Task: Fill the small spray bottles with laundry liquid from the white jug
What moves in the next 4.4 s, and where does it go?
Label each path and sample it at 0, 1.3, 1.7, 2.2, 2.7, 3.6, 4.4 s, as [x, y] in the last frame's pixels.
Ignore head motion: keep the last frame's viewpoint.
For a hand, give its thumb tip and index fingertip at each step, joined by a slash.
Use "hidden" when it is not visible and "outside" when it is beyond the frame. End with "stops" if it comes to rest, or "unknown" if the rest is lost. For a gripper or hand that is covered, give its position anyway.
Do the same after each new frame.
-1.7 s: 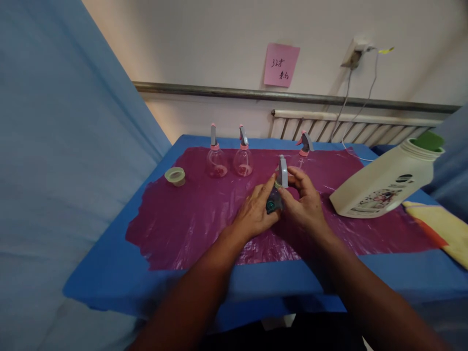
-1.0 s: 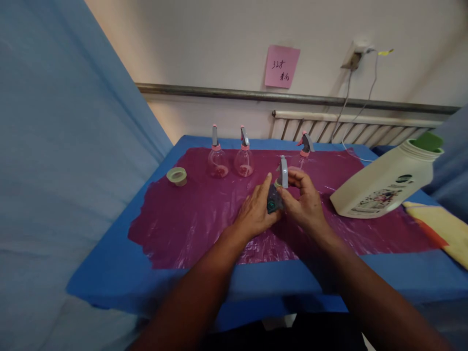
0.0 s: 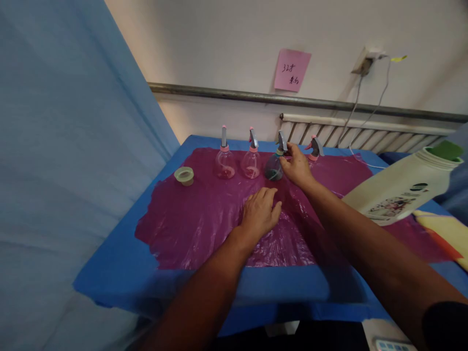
clear pink spray bottle body: [310, 167] [298, 197] [289, 204] stops
grey and pink spray head with tube: [316, 147] [312, 164] [302, 182] [299, 181] [298, 181] [298, 179] [303, 179]
left hand: [279, 203]/[277, 192] [293, 211]/[286, 183] [299, 216]/[293, 192] [298, 213]/[293, 193] [294, 217]/[283, 182] stops
right hand: [281, 158]/[279, 146] [302, 178]/[311, 165] [292, 198]/[301, 181] [295, 197]/[306, 179] [295, 197]/[299, 189] [292, 197]/[309, 174] [296, 197]/[306, 175]

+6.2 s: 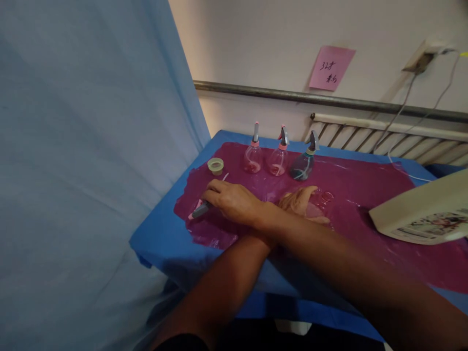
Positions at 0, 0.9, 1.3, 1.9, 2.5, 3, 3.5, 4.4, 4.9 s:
clear pink spray bottle body: [317, 207] [308, 202] [307, 199] [308, 200] [309, 201] [308, 200] [300, 192] [299, 176] [297, 178]
grey and pink spray head with tube: [201, 209] [213, 208] [213, 208] [213, 208] [213, 208] [213, 208] [213, 208] hidden hidden
white laundry liquid jug: [429, 213] [429, 213] [428, 196] [449, 201] [403, 191] [373, 188] [369, 189] [358, 190] [355, 191]
left hand: [326, 225]/[317, 189] [314, 216]/[308, 184] [311, 211]/[304, 183] unknown
right hand: [213, 201]/[208, 203] [384, 227]/[388, 211] outside outside [445, 180]/[438, 178] [409, 172]/[407, 171] [398, 172]/[398, 172] [388, 171]/[380, 170] [381, 170]/[374, 168]

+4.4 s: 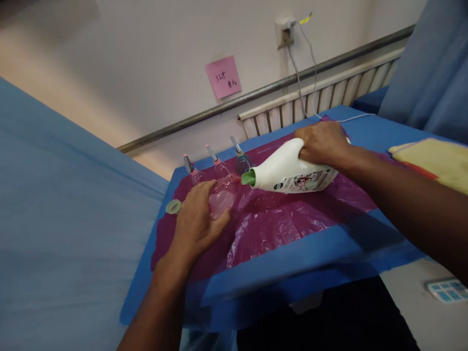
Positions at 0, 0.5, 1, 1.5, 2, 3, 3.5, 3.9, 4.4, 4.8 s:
left hand: [224, 208]/[218, 182] [224, 209]/[222, 184] [220, 209]/[225, 185] stops
right hand: [297, 146]/[295, 145] [293, 148]/[292, 145] [291, 149]/[290, 147] [287, 151]/[287, 149] stops

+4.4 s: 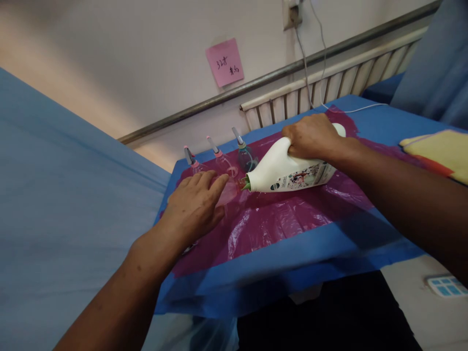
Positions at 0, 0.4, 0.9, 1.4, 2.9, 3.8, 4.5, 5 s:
clear pink spray bottle body: [230, 191] [230, 190] [230, 190] [231, 190] [231, 189] [232, 188] [234, 184] [236, 182]
left hand: [217, 204]/[226, 180] [217, 204]/[227, 178] [216, 203]/[229, 177] [216, 202]/[230, 176] [217, 203]/[230, 177] [217, 199]/[230, 177] [215, 191]/[232, 175] [217, 187]/[234, 175]

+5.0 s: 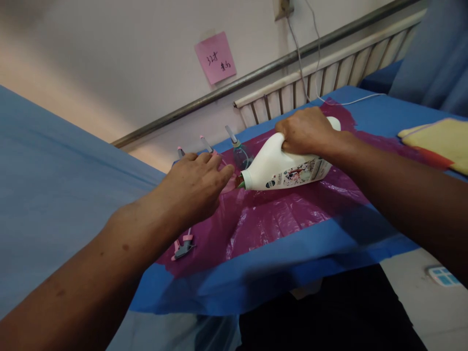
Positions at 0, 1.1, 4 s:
clear pink spray bottle body: [230, 183] [223, 174] [265, 189]
grey and pink spray head with tube: [183, 249] [183, 249] [171, 168]
white laundry liquid jug: [285, 162] [295, 156] [308, 148]
left hand: [210, 190]/[227, 176] [213, 189]/[222, 159] [269, 200]/[258, 177]
right hand: [281, 142]/[281, 137] [298, 130]/[299, 127] [195, 190]/[178, 178]

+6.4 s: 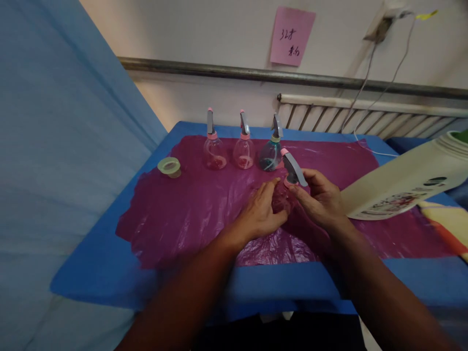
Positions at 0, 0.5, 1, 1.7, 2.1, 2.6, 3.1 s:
right hand: [290, 188]/[292, 175] [288, 188]/[289, 177] [289, 188]/[290, 176] [292, 186]/[300, 171] [287, 184]/[306, 158] [290, 185]/[306, 156] [283, 177]/[302, 159]

